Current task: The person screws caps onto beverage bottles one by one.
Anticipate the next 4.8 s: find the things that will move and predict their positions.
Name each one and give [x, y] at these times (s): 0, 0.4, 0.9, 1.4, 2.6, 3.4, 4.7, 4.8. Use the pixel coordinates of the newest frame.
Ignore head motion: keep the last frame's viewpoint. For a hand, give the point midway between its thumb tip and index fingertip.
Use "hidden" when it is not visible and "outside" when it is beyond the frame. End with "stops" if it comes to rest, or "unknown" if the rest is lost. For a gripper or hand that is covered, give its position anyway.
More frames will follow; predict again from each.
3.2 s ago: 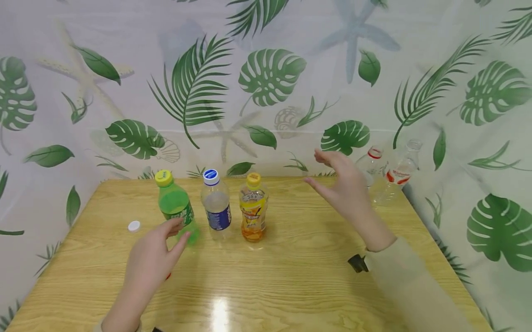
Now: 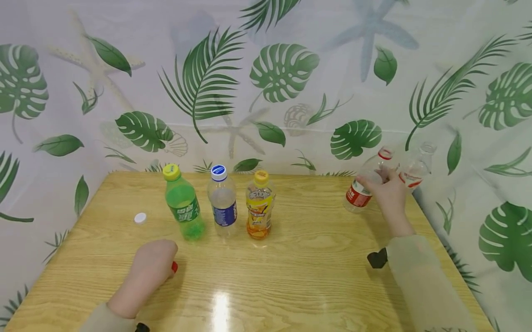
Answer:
clear water bottle with red and white label: [365, 183] [365, 183] [367, 182] [368, 177] [359, 165] [328, 208] [291, 235] [289, 234]
right hand: [370, 169] [367, 170] [365, 171] [364, 163] [342, 156] [316, 198] [284, 230] [283, 230]

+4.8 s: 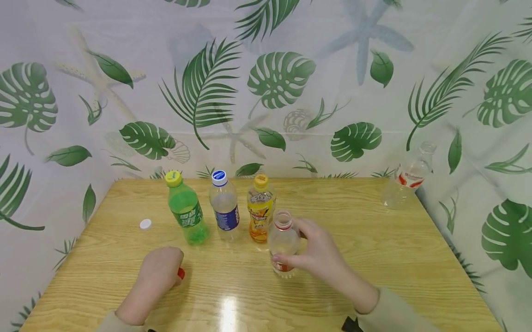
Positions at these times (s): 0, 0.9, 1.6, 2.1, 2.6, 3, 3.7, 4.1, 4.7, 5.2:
red bottle cap: [181, 274] [182, 274] [182, 274] [180, 274] [179, 272] [185, 269] [210, 240] [230, 223] [268, 197] [285, 205]
left hand: [192, 266] [193, 268] [193, 268] [194, 269] [193, 267] [195, 262] [215, 233] [230, 212] [264, 193] [278, 198]

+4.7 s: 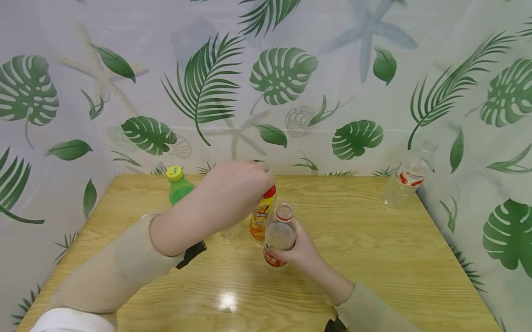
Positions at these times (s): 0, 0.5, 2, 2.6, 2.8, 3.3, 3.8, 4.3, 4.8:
red bottle cap: [269, 192] [286, 200] [288, 212] stops
left hand: [265, 188] [279, 193] [292, 210] [293, 211] [295, 210] [301, 208] stops

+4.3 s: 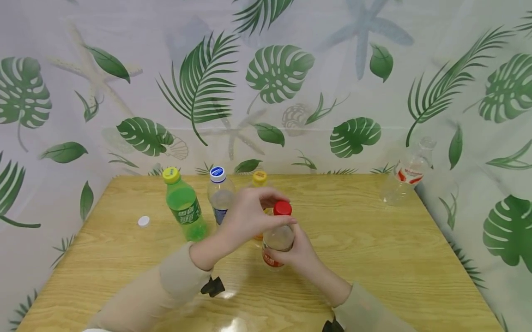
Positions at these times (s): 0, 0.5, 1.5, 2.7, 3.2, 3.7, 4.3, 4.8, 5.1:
left hand: [299, 208] [298, 211] [296, 211] [297, 211] [299, 209] [290, 217] [285, 226] stops

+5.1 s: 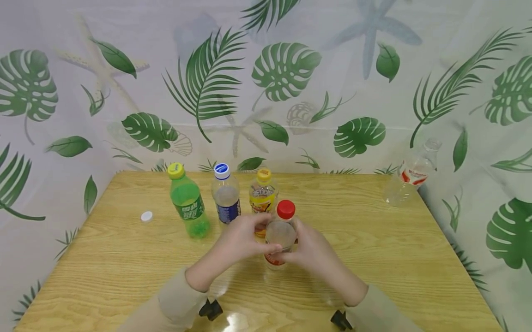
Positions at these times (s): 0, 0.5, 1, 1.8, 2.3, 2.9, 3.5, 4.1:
red bottle cap: [286, 208] [288, 209] [288, 209] [299, 202] [308, 195] [314, 178] [306, 175] [304, 172]
clear water bottle with red and white label: [281, 236] [281, 237] [281, 236] [289, 230] [298, 221] [303, 207] [297, 205] [296, 203]
left hand: [286, 228] [289, 233] [287, 235] [296, 228] [304, 216] [304, 207] [299, 210] [298, 210]
right hand: [284, 232] [287, 234] [287, 235] [295, 230] [304, 221] [309, 206] [303, 204] [302, 203]

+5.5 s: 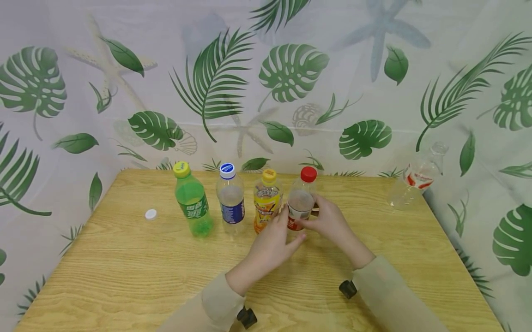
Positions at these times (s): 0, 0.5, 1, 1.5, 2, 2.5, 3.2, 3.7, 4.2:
left hand: [302, 214] [304, 219] [304, 225] [294, 226] [276, 209] [253, 191] [203, 163] [182, 162] [172, 177]
right hand: [306, 205] [305, 203] [307, 198] [316, 191] [328, 178] [350, 160] [406, 136] [434, 135] [449, 144]

